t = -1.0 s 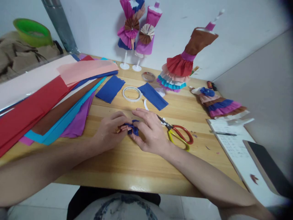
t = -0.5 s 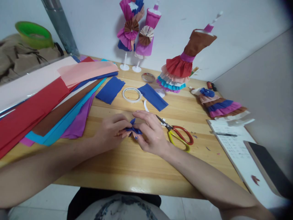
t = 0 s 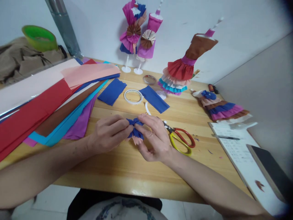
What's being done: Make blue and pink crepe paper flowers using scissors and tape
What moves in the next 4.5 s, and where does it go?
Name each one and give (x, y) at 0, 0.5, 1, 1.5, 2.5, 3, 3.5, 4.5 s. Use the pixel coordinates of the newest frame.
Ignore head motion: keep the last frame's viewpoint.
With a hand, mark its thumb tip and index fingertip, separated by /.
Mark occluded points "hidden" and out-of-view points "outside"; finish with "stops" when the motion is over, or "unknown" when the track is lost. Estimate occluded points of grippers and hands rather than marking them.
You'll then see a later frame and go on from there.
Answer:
left hand: (131, 134)/(135, 132) (131, 134)/(133, 134) (132, 135)/(134, 136) (132, 135)/(134, 135) (131, 134)/(132, 133) (133, 136)/(133, 130) (133, 134)/(131, 137) (129, 127)/(129, 127)
right hand: (139, 139)/(134, 126) (147, 127)/(143, 128) (142, 128)/(141, 131) (141, 129)/(140, 134) (136, 139)/(132, 135) (136, 137)/(131, 134) (137, 133)/(135, 123) (136, 132)/(135, 124)

